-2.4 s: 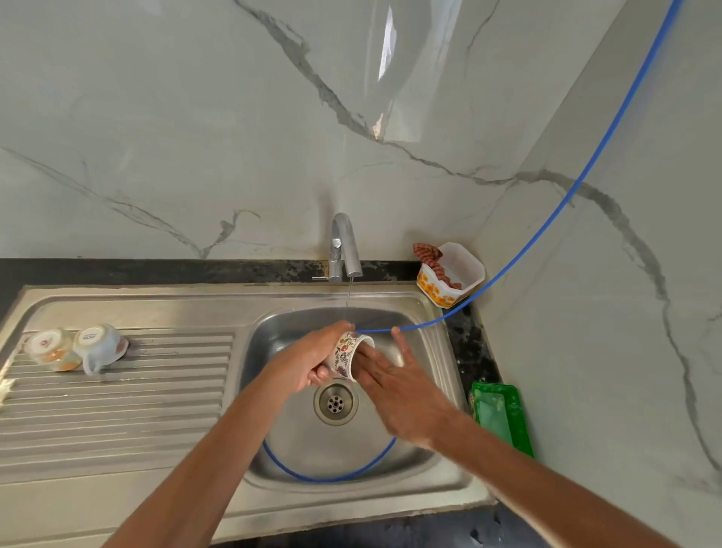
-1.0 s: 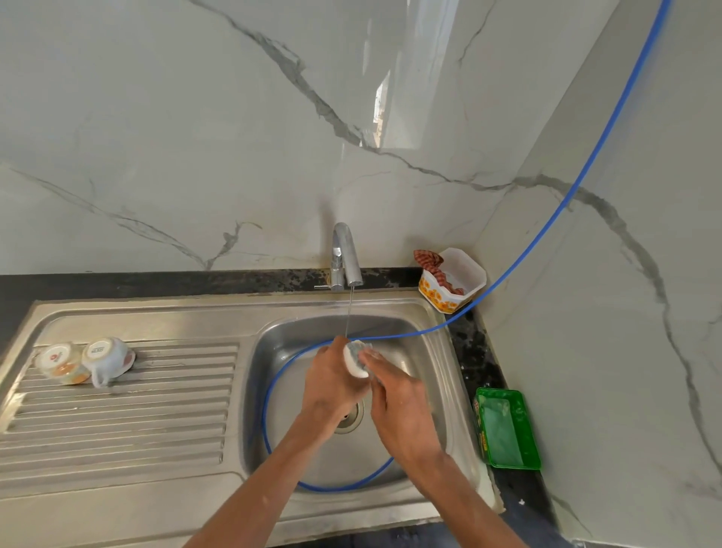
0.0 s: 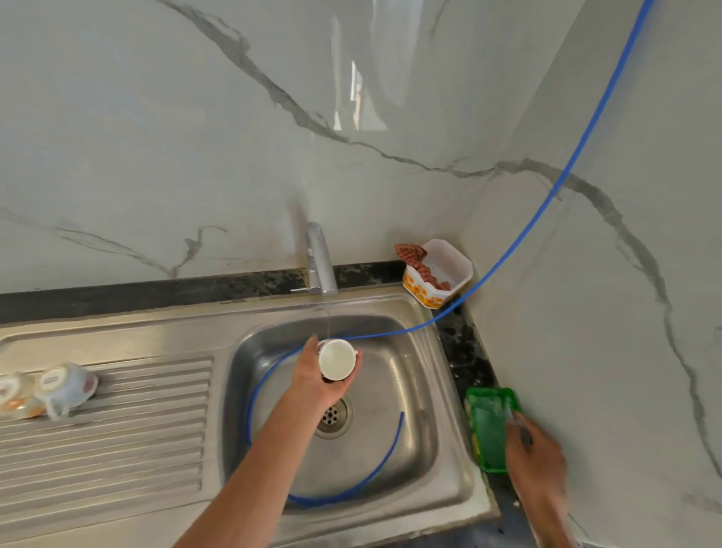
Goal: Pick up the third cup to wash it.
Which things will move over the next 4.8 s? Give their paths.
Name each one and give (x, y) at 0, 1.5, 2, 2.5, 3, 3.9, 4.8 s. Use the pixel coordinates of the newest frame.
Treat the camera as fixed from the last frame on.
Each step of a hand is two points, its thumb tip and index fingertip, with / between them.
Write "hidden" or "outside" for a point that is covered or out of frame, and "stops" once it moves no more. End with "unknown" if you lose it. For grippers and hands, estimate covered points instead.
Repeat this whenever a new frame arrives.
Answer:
small white floral teacup: (336, 360) (341, 324) (331, 328) (320, 307) (310, 328) (306, 301) (322, 310)
grey-blue scrubbing pad: (520, 431) (494, 420) stops
left hand: (323, 333)/(333, 344) (322, 305)/(329, 305) (327, 299)/(333, 311) (319, 301)/(325, 306) (314, 295)/(316, 312) (326, 287)/(311, 295) (327, 290)/(336, 300)
right hand: (510, 426)/(506, 416) (349, 324)/(334, 319) (330, 303)/(323, 309) (307, 317)/(307, 318) (333, 322)/(322, 314) (321, 299)/(316, 299) (320, 346)/(307, 304)

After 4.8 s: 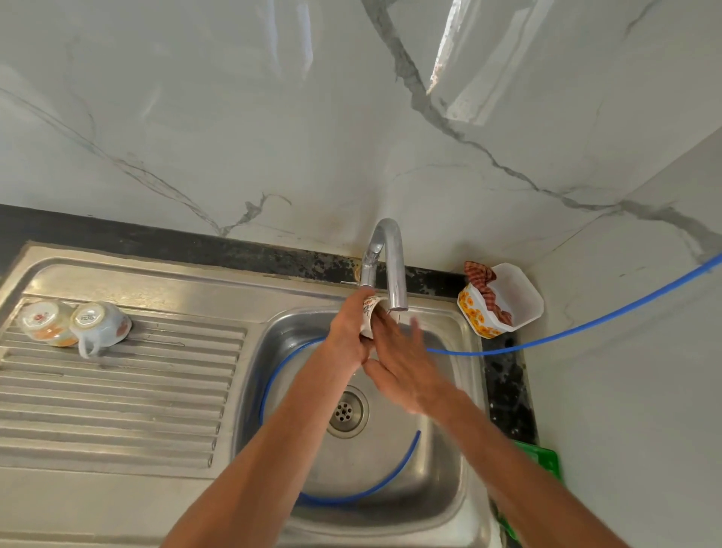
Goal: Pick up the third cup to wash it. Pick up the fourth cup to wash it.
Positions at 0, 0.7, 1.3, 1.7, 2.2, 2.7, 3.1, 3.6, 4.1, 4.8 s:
small white floral teacup: (373, 316) (375, 323) (378, 309) (376, 323) (374, 318) (365, 377) (307, 428) (56, 387) (35, 358) (41, 358)
left hand: (384, 295)/(388, 306) (355, 306)/(364, 304) (382, 292)/(391, 306) (384, 300)/(386, 318) (366, 299)/(380, 308) (377, 411)/(366, 357) (314, 466)/(308, 400) (53, 400)/(36, 375) (25, 371)/(15, 344) outside
right hand: (365, 357)/(361, 307) (379, 304)/(372, 309) (387, 347)/(373, 321) (375, 357)/(356, 332) (370, 330)/(364, 326) (377, 356)/(345, 362) (284, 451)/(295, 436) (24, 399)/(45, 400) outside outside

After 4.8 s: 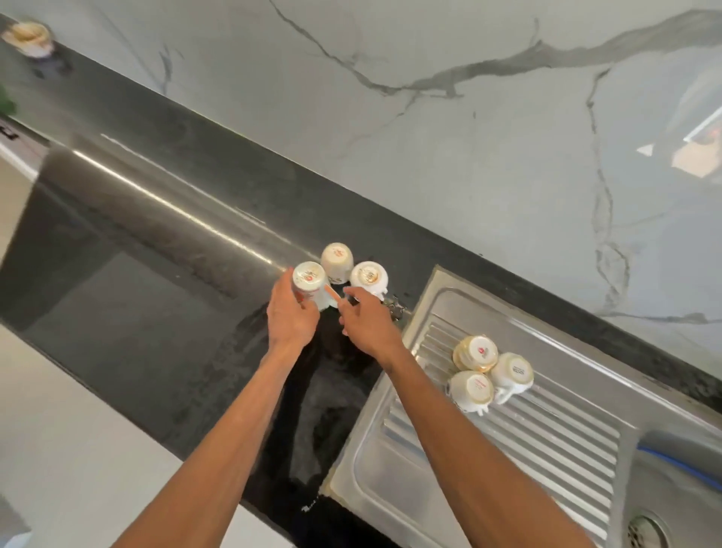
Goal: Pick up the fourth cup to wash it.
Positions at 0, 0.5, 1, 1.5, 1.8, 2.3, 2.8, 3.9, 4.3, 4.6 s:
white mug with orange and green pattern: (312, 285) (335, 316) (613, 505) outside outside outside outside outside outside outside
left hand: (308, 302)/(296, 271) (351, 337)/(335, 296) outside/(649, 490) outside outside outside outside outside outside outside
right hand: (339, 296)/(340, 293) (358, 334)/(358, 348) (670, 547)/outside outside outside outside outside outside outside outside

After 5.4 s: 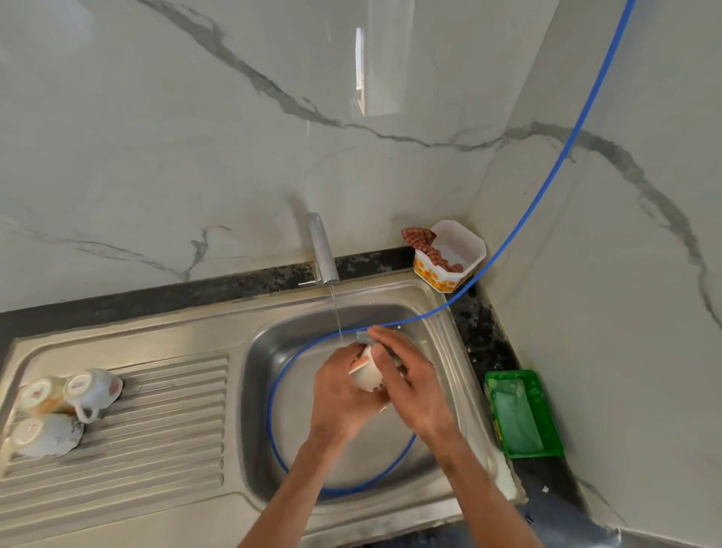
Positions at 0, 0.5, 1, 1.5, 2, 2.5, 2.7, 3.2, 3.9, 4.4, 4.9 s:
white mug with orange and green pattern: (368, 368) (351, 362) (326, 370) (311, 371) (312, 371) (325, 364) (313, 363) (324, 367) (314, 378) (300, 366) (296, 366)
grey-blue scrubbing pad: (365, 337) (355, 331) (348, 343) (335, 367) (385, 342) (369, 345) (364, 346) hidden hidden (296, 383) (352, 378)
left hand: (399, 390)/(382, 352) (320, 336)/(352, 346) (359, 361)/(351, 353) (332, 332)/(344, 349) (318, 337)/(325, 348) (335, 334)/(335, 339) (291, 326)/(314, 335) (297, 319)/(325, 350) (312, 329)/(307, 365) (293, 349)/(310, 365) (291, 345)/(304, 357)
right hand: (381, 349)/(374, 333) (331, 375)/(347, 348) (329, 388)/(351, 344) (328, 380)/(329, 354) (395, 343)/(377, 349) (339, 317)/(328, 348) (365, 335)/(360, 346) (325, 403)/(299, 377) (352, 425)/(295, 385) (308, 391)/(288, 369) (293, 392)/(281, 386)

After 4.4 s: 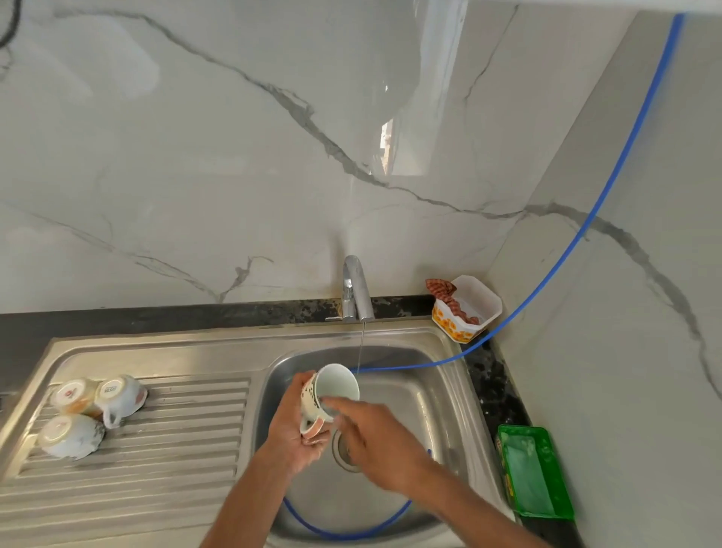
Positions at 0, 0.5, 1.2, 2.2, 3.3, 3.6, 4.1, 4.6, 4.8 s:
white mug with orange and green pattern: (329, 394) (326, 393) (346, 393) (322, 364) (365, 377) (355, 338) (374, 355) (365, 340) (374, 350)
grey-blue scrubbing pad: (331, 408) (381, 411) (443, 414) (507, 438) stops
left hand: (325, 377)/(338, 394) (323, 373)/(335, 385) (332, 380)/(341, 394) (320, 346)/(321, 361) (375, 344)/(370, 350) (342, 321)/(352, 335) (365, 314)/(382, 326) (387, 337)/(369, 330) (384, 319)/(381, 328)
right hand: (341, 417)/(322, 395) (324, 417)/(312, 411) (446, 417)/(438, 404) (337, 334)/(336, 325) (365, 349)/(357, 355) (362, 330)/(357, 329) (375, 331)/(363, 339) (381, 340)/(371, 343) (379, 327)/(369, 336)

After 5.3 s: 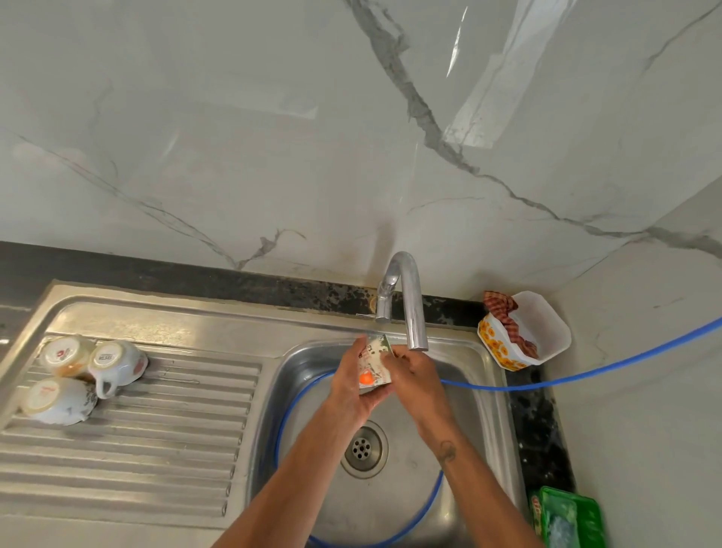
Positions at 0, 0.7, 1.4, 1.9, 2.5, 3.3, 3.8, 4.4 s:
white mug with orange and green pattern: (375, 363) (382, 356) (384, 399) (378, 351) (382, 361) (355, 362) (412, 373) (389, 344)
left hand: (371, 340)/(384, 354) (395, 336)/(384, 344) (394, 344)/(392, 369) (356, 336)/(386, 351) (380, 334)/(385, 343) (364, 355)/(340, 346) (418, 334)/(428, 343) (361, 363)/(379, 376)
right hand: (386, 354)/(378, 354) (378, 390)/(375, 359) (387, 362)/(383, 378) (381, 352)/(377, 356) (382, 339)/(367, 352) (361, 335)/(356, 350) (417, 345)/(406, 357) (386, 385)/(382, 376)

